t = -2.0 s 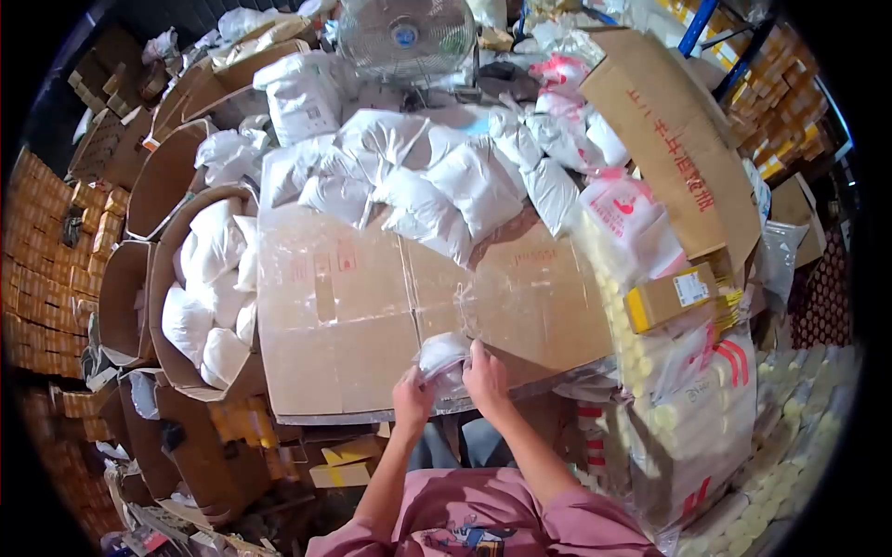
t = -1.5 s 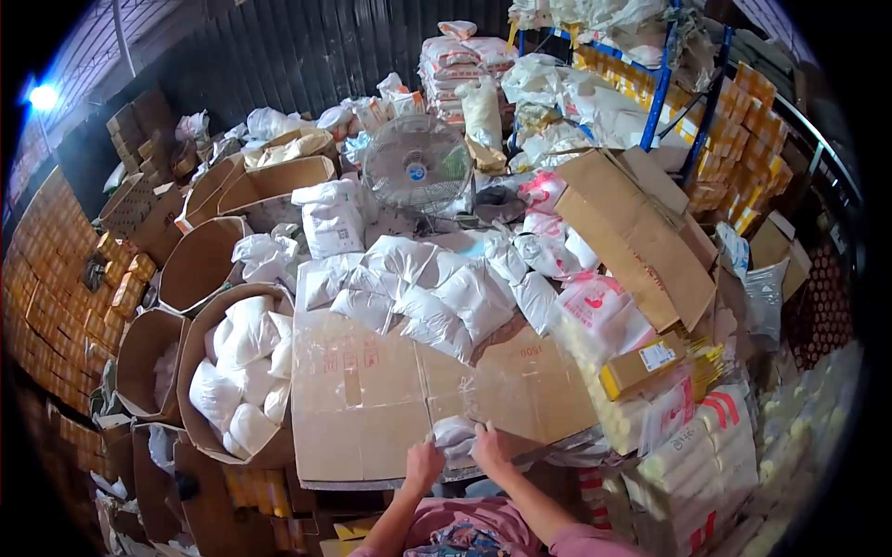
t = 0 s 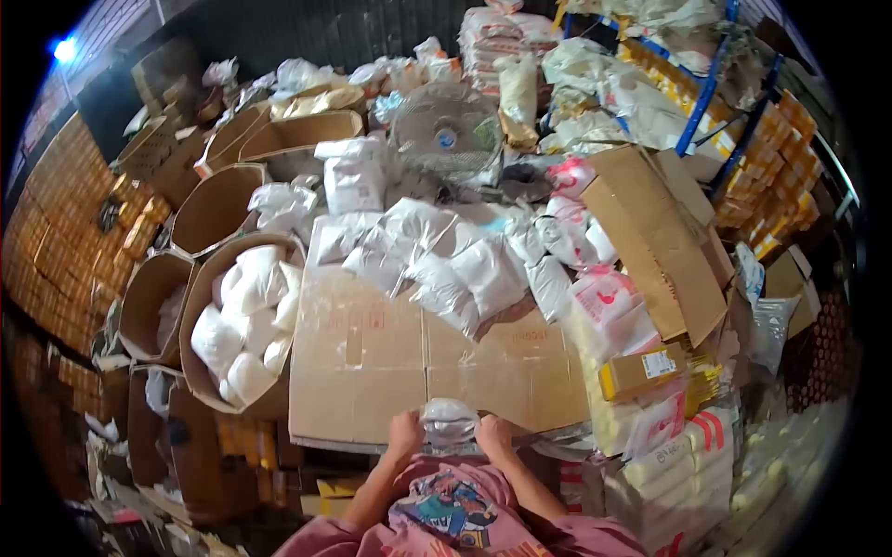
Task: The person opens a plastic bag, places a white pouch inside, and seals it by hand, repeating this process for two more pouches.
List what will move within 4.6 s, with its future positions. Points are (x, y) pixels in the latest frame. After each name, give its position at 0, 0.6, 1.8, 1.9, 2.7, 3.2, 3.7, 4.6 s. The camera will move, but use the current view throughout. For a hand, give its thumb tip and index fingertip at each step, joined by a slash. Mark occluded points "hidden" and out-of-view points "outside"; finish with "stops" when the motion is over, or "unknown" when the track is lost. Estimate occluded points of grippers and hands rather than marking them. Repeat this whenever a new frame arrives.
clear zip bag with white labeled pouch: (449, 421) (442, 401) (433, 386) (433, 387) (432, 392) (431, 395) stops
left hand: (419, 424)/(419, 423) (406, 392)/(407, 393) (410, 409)/(406, 406) (406, 411)/(401, 407) (406, 420)/(402, 420) (402, 426)/(401, 423) (397, 425)/(394, 423) (450, 423)/(450, 423)
right hand: (476, 420)/(483, 427) (471, 383)/(476, 388) (457, 413)/(459, 407) (458, 412)/(460, 406) (455, 417)/(462, 416) (454, 424)/(462, 421) (456, 426)/(464, 415) (456, 420)/(457, 420)

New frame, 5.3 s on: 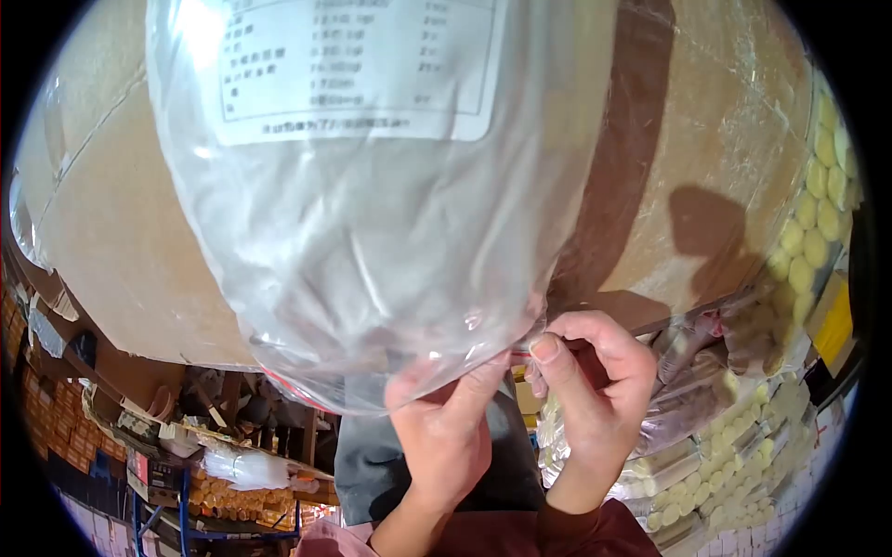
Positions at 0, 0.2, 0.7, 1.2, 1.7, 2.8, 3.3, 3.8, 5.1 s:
clear zip bag with white labeled pouch: (376, 195) (377, 192) (400, 191) (437, 185) (440, 181) (435, 170) (436, 172) (413, 150) hidden
left hand: (492, 356)/(492, 333) (493, 363)/(487, 335) (471, 363)/(464, 343) (404, 385)/(373, 347) (412, 405)/(342, 349) (299, 371)/(277, 348) (355, 365)/(342, 338) (231, 353)/(245, 346) unknown
right hand: (531, 347)/(539, 336) (519, 355)/(529, 341) (502, 340)/(511, 343) (515, 368)/(532, 367) (521, 362)/(532, 369) (520, 352)/(526, 354) (513, 354)/(515, 353) (504, 363)/(503, 365) unknown

